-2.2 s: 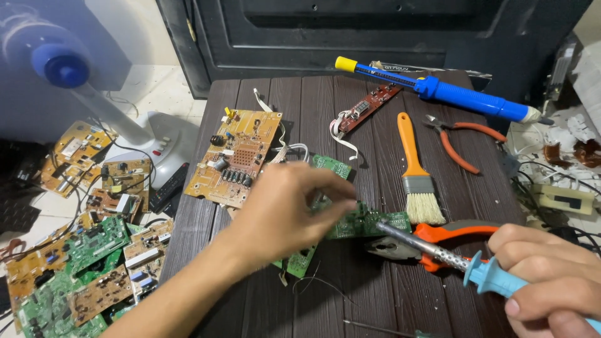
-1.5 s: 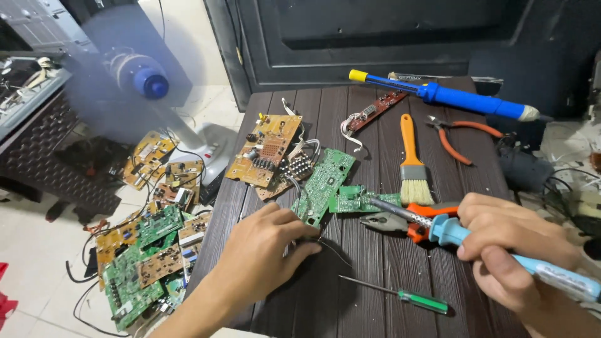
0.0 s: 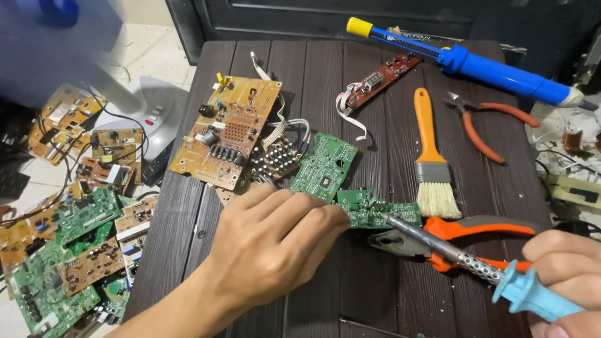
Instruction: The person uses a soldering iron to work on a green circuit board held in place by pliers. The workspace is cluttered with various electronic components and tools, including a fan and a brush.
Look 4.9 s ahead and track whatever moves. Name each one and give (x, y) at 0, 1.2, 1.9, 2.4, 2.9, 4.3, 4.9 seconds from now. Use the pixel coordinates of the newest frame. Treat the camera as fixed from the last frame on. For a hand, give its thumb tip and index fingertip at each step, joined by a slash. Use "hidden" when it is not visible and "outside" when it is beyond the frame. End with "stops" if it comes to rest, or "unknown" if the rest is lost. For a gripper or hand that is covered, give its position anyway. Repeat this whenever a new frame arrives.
light blue soldering iron: (515, 286) (502, 281) (501, 279) (499, 278) (500, 277) (503, 275) (544, 131)
thin solder wire: (362, 213) (352, 214) (350, 213) (352, 213) (352, 213) (353, 211) (357, 199)
left hand: (349, 211)/(331, 220) (341, 206)/(321, 217) (338, 206)/(322, 215) (339, 206)/(323, 216) (342, 206)/(323, 216) (342, 203)/(325, 214) (330, 203)/(321, 188)
right hand: (539, 325)/(550, 327) (536, 322)/(539, 317) (527, 318)/(536, 321) (517, 318)/(534, 320) (524, 325)/(535, 321) (520, 314)/(540, 320) (556, 185)/(541, 168)

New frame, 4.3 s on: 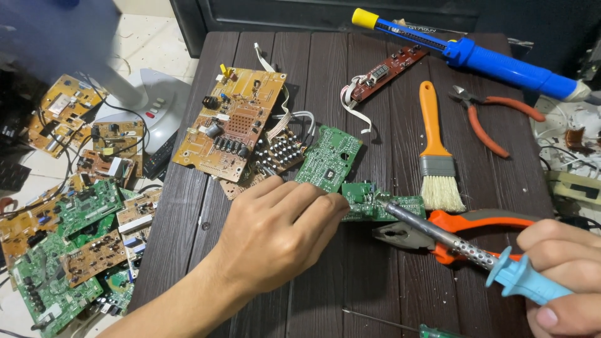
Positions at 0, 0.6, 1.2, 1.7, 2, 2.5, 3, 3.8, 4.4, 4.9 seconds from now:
light blue soldering iron: (508, 271) (557, 127) (580, 172) (566, 170) (553, 169) (547, 170) (539, 173) (546, 171) (539, 165) (428, 173)
small green circuit board: (380, 206) (380, 206) (388, 208) (393, 209) (393, 210) (395, 209) (399, 207) (408, 205) (401, 205) (374, 204)
thin solder wire: (361, 207) (363, 195) (364, 184) (371, 189) (367, 192) (365, 191) (364, 191) (382, 232) (379, 248) (386, 259)
left hand: (349, 198)/(331, 209) (336, 198)/(327, 183) (380, 195)/(380, 176) (378, 194)/(378, 185) (375, 201)/(373, 186) (370, 198)/(371, 190) (367, 200)/(368, 194) (358, 218)/(374, 214) (366, 227)/(371, 224) (370, 240)/(376, 234)
right hand: (525, 310)/(545, 315) (567, 181)/(552, 164) (578, 239)/(583, 214) (571, 235)/(570, 211) (567, 233)/(563, 208) (559, 235)/(558, 212) (547, 235)/(553, 212) (554, 234)/(557, 210) (515, 219)/(553, 208) (412, 226)/(431, 204)

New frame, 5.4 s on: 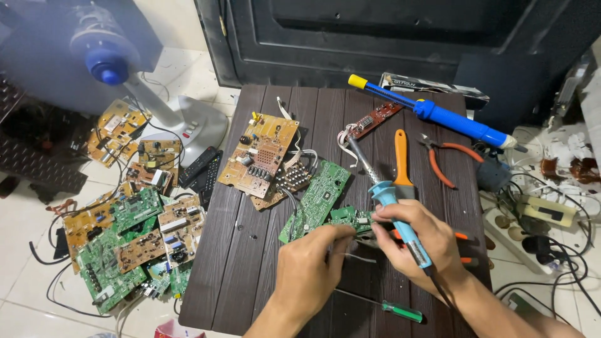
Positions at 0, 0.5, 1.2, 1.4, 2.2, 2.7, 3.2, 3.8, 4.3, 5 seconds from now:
light blue soldering iron: (383, 192) (373, 194) (399, 208) (446, 243) (436, 256) stops
small green circuit board: (353, 220) (352, 219) (365, 218) stops
thin solder wire: (358, 257) (353, 254) (351, 224) (356, 236) (350, 235) stops
left hand: (347, 237)/(351, 231) (343, 238)/(344, 236) (354, 224)/(353, 220) (353, 224)/(352, 218) (353, 225)/(349, 221) stops
right hand: (372, 228)/(381, 212) (369, 229)/(371, 216) (406, 245)/(398, 230) (489, 283)/(457, 273) (480, 281)/(455, 282) stops

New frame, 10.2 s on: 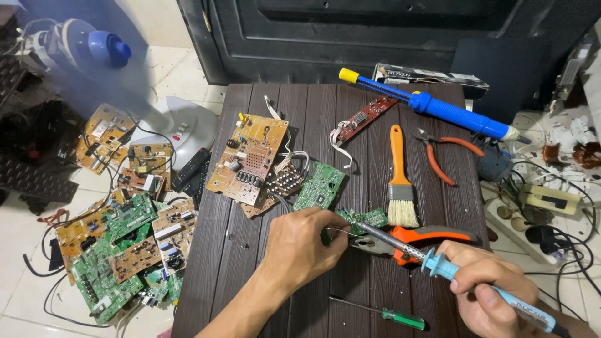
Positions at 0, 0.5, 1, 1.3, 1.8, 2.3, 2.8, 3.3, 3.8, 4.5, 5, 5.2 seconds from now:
light blue soldering iron: (436, 264) (440, 265) (440, 265) (441, 264) (452, 257) (456, 257) (457, 258) (455, 269) (451, 267) (440, 273) stops
small green circuit board: (359, 221) (359, 221) (359, 221) (359, 220) (359, 221) (362, 219) (360, 228) (355, 236) (352, 235) (354, 231) stops
left hand: (347, 230)/(344, 226) (346, 230)/(345, 226) (347, 229)/(346, 226) (346, 230)/(346, 227) (346, 228)/(345, 225) (350, 228)/(347, 225) (340, 245)/(336, 226) (327, 229)/(332, 218) (331, 221)/(328, 218) stops
right hand: (482, 287)/(455, 289) (489, 290)/(464, 290) (488, 290)/(462, 290) (489, 289)/(461, 291) (499, 278)/(469, 282) (509, 276)/(476, 284) (508, 287)/(476, 287) (503, 301)/(473, 295) (501, 299)/(468, 291) (490, 303)/(458, 299) (486, 304)/(456, 297) (484, 301)/(455, 297)

